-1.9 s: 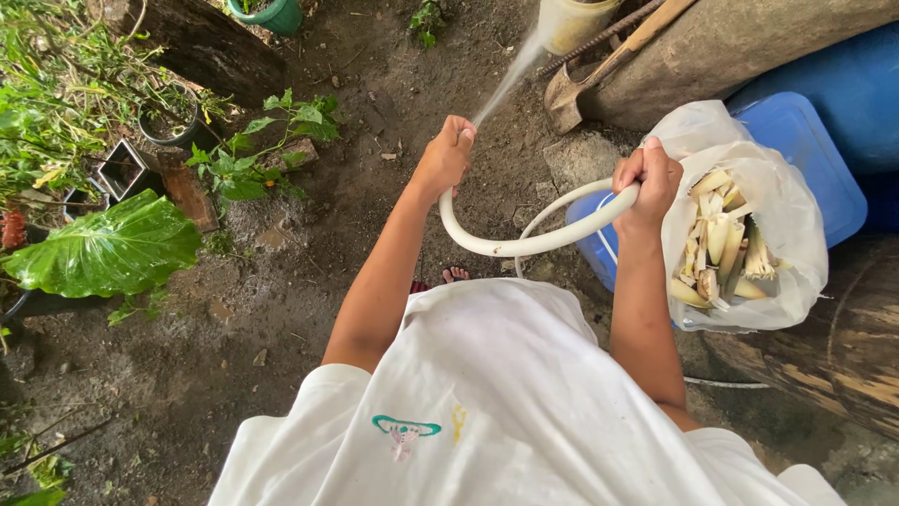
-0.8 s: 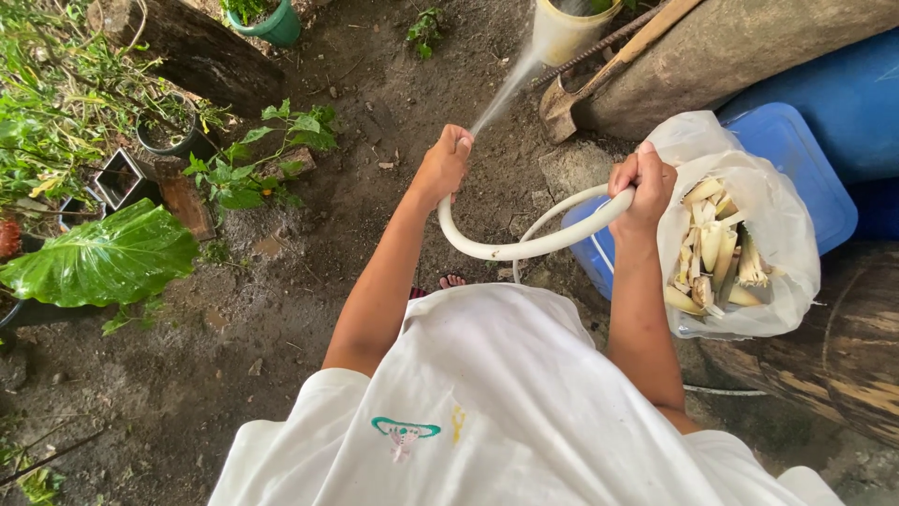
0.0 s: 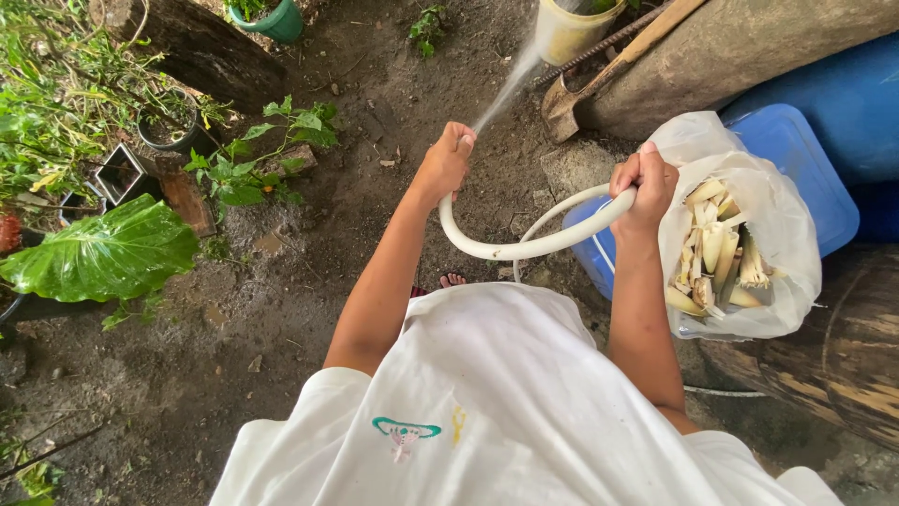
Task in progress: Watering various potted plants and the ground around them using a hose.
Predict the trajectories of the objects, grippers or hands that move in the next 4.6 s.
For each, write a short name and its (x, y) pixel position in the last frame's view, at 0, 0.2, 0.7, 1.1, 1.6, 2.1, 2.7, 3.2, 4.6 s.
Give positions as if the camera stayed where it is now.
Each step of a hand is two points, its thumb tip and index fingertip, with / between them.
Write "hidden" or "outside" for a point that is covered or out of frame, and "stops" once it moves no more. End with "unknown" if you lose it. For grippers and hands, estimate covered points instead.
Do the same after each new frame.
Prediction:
left hand: (468, 135)/(471, 139) (467, 132)/(470, 135) (484, 130)/(487, 134) (493, 138)/(497, 141) (491, 137)/(494, 141) (482, 132)/(484, 135) (493, 136)/(495, 139) (490, 134)/(493, 137) (469, 129)/(471, 131)

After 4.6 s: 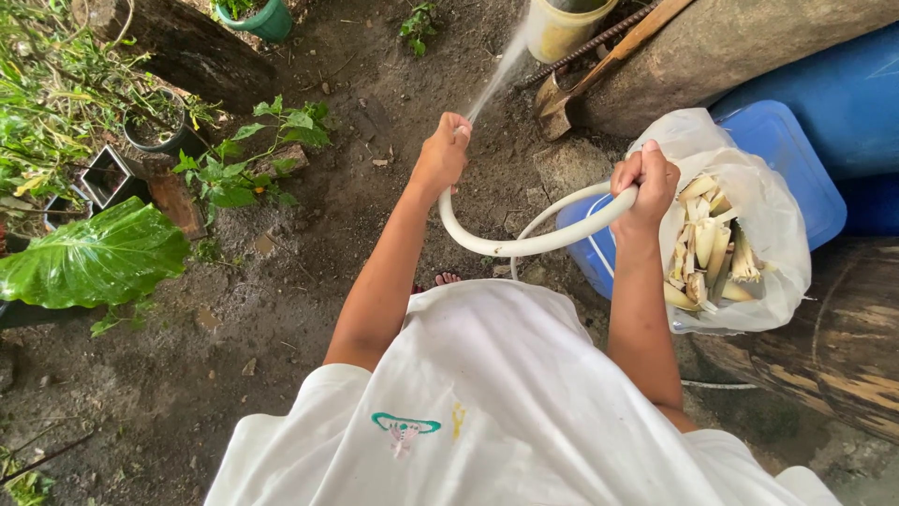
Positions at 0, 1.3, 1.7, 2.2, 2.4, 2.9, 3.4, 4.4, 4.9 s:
white garden hose: (525, 247) (489, 254) (456, 275) (405, 366) (397, 418) outside outside outside outside
left hand: (466, 128)/(467, 131) (397, 171)/(399, 172) (348, 195)/(351, 194) (281, 319)/(289, 312) (269, 380)/(276, 371) (256, 488)/(263, 477) outside outside outside
right hand: (656, 143)/(635, 186) (585, 130)/(578, 174) (533, 136)/(535, 178) (436, 225)/(454, 260) (415, 280)/(435, 310) (386, 376)/(413, 402) (416, 410)/(448, 431) (428, 489)/(467, 491) outside

